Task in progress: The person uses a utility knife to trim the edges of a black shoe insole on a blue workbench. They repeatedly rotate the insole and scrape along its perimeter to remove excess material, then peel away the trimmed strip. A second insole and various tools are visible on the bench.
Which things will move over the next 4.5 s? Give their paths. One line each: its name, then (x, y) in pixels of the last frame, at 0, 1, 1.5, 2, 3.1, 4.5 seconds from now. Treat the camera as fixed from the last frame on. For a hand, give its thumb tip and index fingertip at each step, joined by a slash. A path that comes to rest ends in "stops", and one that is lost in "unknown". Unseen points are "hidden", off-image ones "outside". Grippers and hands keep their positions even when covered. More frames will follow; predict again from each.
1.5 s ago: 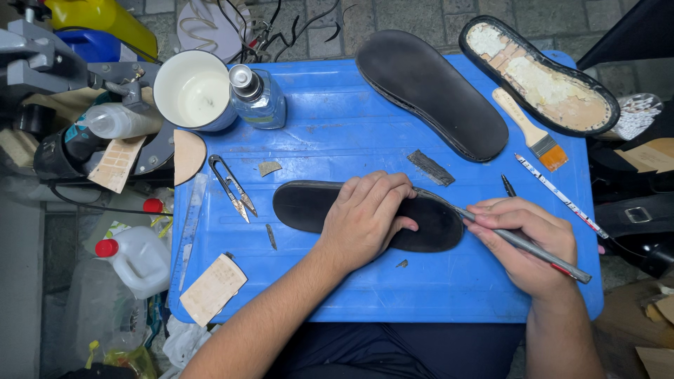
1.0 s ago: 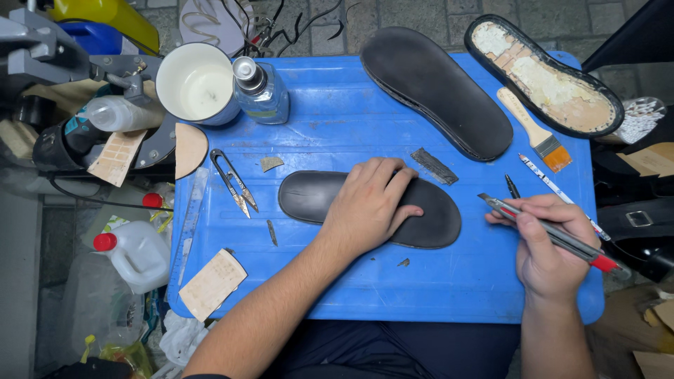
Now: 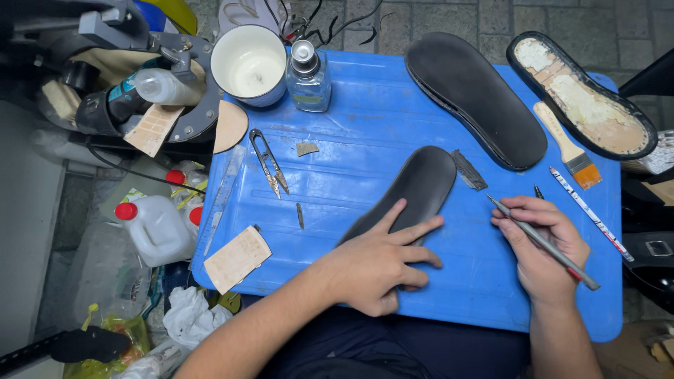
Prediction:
black shoe insole: (398, 216) (412, 208) (433, 176) (448, 185) (433, 181) (435, 183)
grey and red utility knife: (543, 243) (537, 215) (529, 225) (529, 219) (504, 230) (525, 250)
left hand: (389, 303)/(419, 284) (402, 221)/(421, 197) (417, 187)/(437, 168) (433, 183)/(440, 177) (432, 177)/(440, 168) (435, 174)/(439, 170)
right hand: (503, 221)/(514, 212) (517, 187)/(518, 187) (520, 202)/(516, 196) (508, 204)/(507, 200) (476, 210)/(479, 206) (492, 225)/(500, 225)

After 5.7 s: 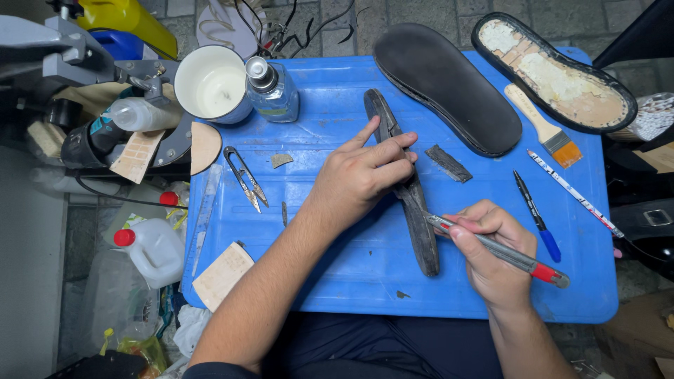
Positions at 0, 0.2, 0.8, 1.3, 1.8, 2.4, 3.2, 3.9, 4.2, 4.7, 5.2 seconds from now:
black shoe insole: (405, 184) (405, 184) (407, 182) (408, 183) (407, 182) (410, 184) (407, 183) (398, 182) (377, 178) (383, 171) (377, 170)
grey and red utility knife: (497, 249) (497, 253) (500, 252) (516, 244) (501, 228) (506, 249) (507, 284) (509, 274) (499, 240) (467, 229) (454, 240)
left hand: (403, 174)/(403, 170) (403, 173)/(405, 169) (411, 206)/(425, 194) (418, 202)/(424, 197) (420, 199)/(423, 192) (421, 200)/(425, 192) (419, 197)/(421, 193) (398, 204)/(409, 193) (386, 198)/(394, 186) (379, 190)/(384, 177) (399, 205)/(403, 190)
right hand: (457, 229)/(463, 233) (457, 233)/(463, 236) (465, 233)/(472, 233) (481, 222)/(487, 222) (456, 215)/(464, 219) (461, 231)/(471, 236) (465, 258)/(475, 266) (521, 262)/(493, 250) (529, 223)/(511, 230) (422, 230)/(437, 202) (414, 222)/(429, 200)

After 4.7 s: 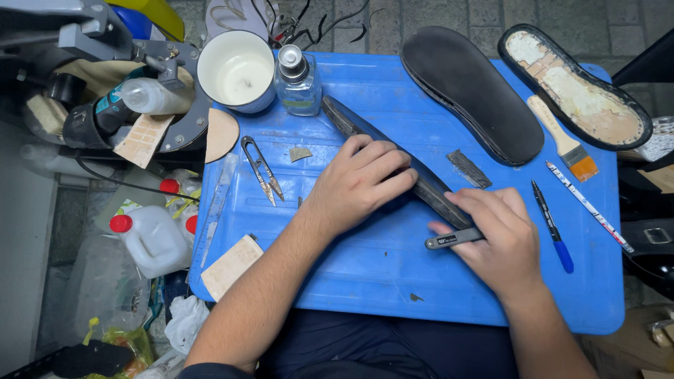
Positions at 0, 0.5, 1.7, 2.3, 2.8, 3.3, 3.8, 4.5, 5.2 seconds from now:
black shoe insole: (405, 168) (400, 167) (404, 165) (381, 162) (378, 144) (393, 143) (403, 145) stops
grey and red utility knife: (484, 232) (470, 242) (477, 238) (439, 256) (489, 202) (465, 215) (467, 216) (468, 234) (498, 246)
left hand: (402, 187)/(409, 175) (420, 203)/(427, 189) (411, 204)/(412, 188) (386, 157)/(379, 184) (382, 142)/(364, 177) (404, 144)/(390, 177) (412, 148)/(395, 174) (410, 145)/(400, 170) (407, 142)/(397, 170)
right hand: (438, 230)/(457, 203) (430, 222)/(448, 201) (431, 219)/(450, 201) (402, 251)/(406, 219) (503, 185)/(465, 186) (450, 193)/(437, 184) (440, 194)/(439, 190) (439, 207)/(439, 207) (467, 215)/(474, 215)

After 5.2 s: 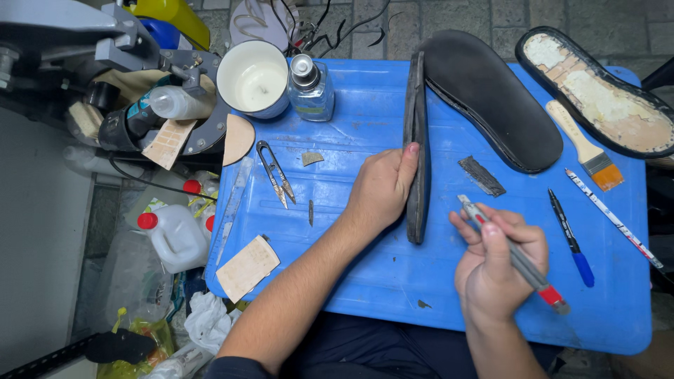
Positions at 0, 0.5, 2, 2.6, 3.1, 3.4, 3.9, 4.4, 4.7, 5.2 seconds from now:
black shoe insole: (417, 147) (415, 149) (422, 150) (424, 155) (428, 154) (427, 154) (428, 154) (396, 156) (393, 173) (400, 209)
grey and red utility knife: (513, 254) (481, 222) (475, 258) (495, 220) (488, 232) (487, 239) (476, 267) (510, 304) (500, 210) (496, 222)
left hand: (419, 146)/(409, 173) (420, 150)/(403, 177) (426, 151)/(414, 173) (431, 155)/(415, 186) (437, 158)/(420, 188) (435, 157)/(419, 184) (435, 156)/(417, 182) (399, 152)/(388, 183) (396, 176)/(380, 202) (396, 194)/(408, 215)
right hand: (481, 221)/(488, 221) (445, 194)/(446, 193) (447, 228)/(451, 233) (459, 195)/(462, 195) (452, 202)/(454, 203) (452, 209)/(455, 210) (449, 236)/(452, 237) (519, 275)/(519, 259) (480, 208)/(495, 194) (410, 248)/(391, 202)

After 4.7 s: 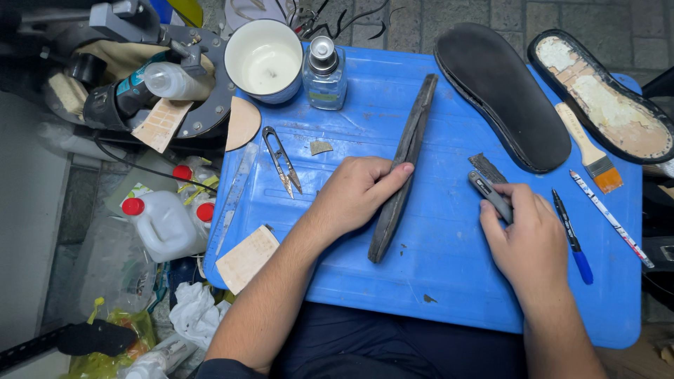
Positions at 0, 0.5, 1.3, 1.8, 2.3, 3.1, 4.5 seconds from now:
black shoe insole: (405, 166) (412, 203) (423, 186) (429, 183) (438, 193) (427, 193) (429, 182)
left hand: (410, 169)/(390, 195) (409, 188)/(417, 210) (375, 181)/(380, 189) (387, 174)/(386, 181) (385, 170)/(386, 178) (377, 178)/(381, 189) (371, 184)/(365, 185)
right hand: (486, 206)/(501, 193) (418, 242)/(407, 194) (409, 234)/(384, 185) (410, 225)/(395, 182) (399, 225)/(398, 185) (400, 239)/(386, 180) (376, 205)/(383, 187)

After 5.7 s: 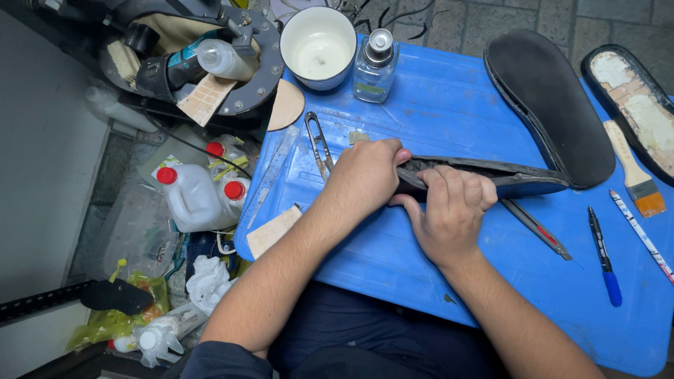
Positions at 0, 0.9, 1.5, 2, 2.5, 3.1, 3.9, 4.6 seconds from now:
black shoe insole: (463, 179) (452, 181) (467, 202) (434, 260) (456, 281) (477, 292) (484, 290) (462, 236)
left hand: (406, 153)/(398, 160) (380, 157)/(384, 163) (361, 138)/(400, 141) (410, 151)/(446, 160) (417, 160)/(446, 180) (430, 163)/(432, 201) (426, 168)/(435, 202) (463, 253)/(453, 210)
right hand: (392, 196)/(424, 173) (394, 198)/(413, 179) (426, 183)/(462, 176) (454, 199)/(453, 211) (444, 197)/(450, 190) (446, 214)/(457, 211) (440, 204)/(447, 204) (523, 179)/(522, 173)

